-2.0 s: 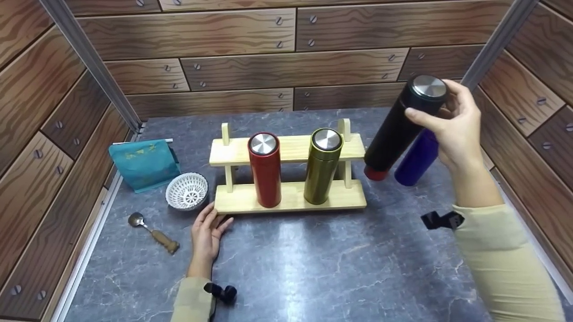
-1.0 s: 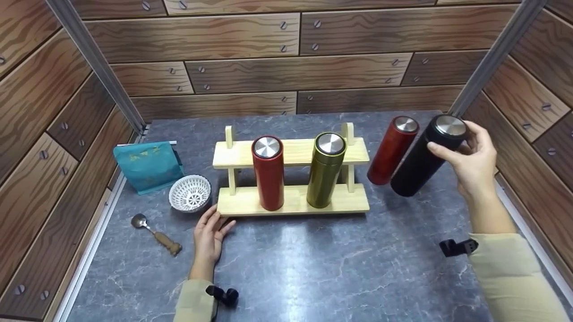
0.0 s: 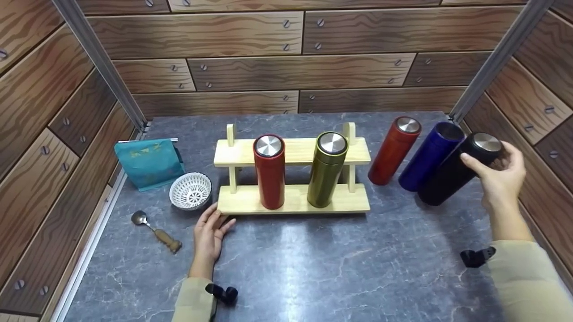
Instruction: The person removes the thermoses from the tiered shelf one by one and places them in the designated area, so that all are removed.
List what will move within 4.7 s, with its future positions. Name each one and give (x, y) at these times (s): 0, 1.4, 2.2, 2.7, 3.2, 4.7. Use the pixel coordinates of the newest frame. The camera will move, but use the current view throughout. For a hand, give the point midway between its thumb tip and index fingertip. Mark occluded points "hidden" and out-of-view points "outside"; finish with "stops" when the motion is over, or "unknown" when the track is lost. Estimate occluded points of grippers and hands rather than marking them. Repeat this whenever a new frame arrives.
right hand: (480, 155) (483, 146) (481, 166) (460, 176) (430, 180) (353, 168)

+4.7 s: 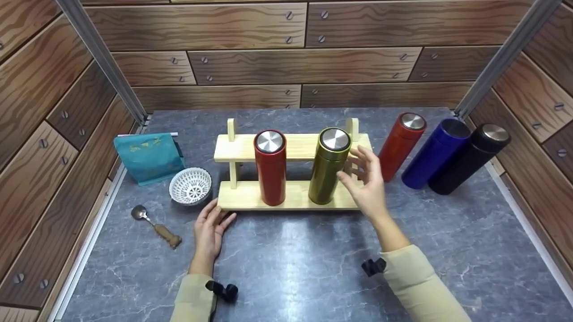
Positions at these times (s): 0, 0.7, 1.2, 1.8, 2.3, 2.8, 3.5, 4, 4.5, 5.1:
olive-gold thermos: (329, 166) (329, 166) (332, 168) (346, 170) (368, 172) (394, 171) (411, 172) (405, 175) stops
right hand: (356, 165) (339, 163) (342, 166) (358, 168) (382, 169) (407, 167) (424, 168) (419, 171) (416, 173) (424, 177)

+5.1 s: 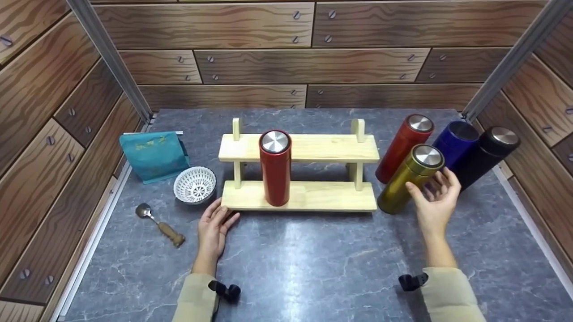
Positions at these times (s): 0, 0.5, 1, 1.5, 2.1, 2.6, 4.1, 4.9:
right hand: (430, 180) (435, 188) (434, 196) (417, 201) (380, 202) (350, 195) (294, 167) (286, 166)

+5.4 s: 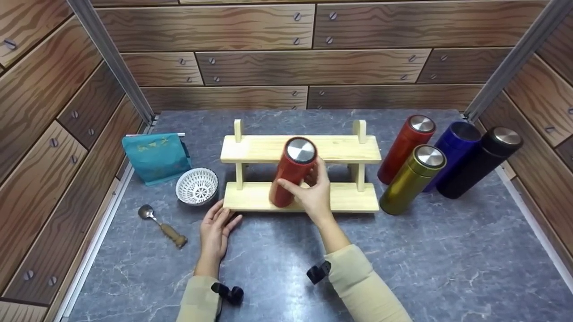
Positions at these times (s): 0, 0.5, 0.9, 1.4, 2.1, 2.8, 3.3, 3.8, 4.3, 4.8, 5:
red thermos: (292, 172) (314, 172) (329, 177) (348, 184) (385, 195) (417, 204) (442, 210) (452, 200) (453, 190) (451, 184) (449, 184)
right hand: (301, 172) (324, 170) (339, 176) (358, 184) (396, 196) (429, 206) (454, 212) (464, 199) (464, 186) (462, 180) (460, 180)

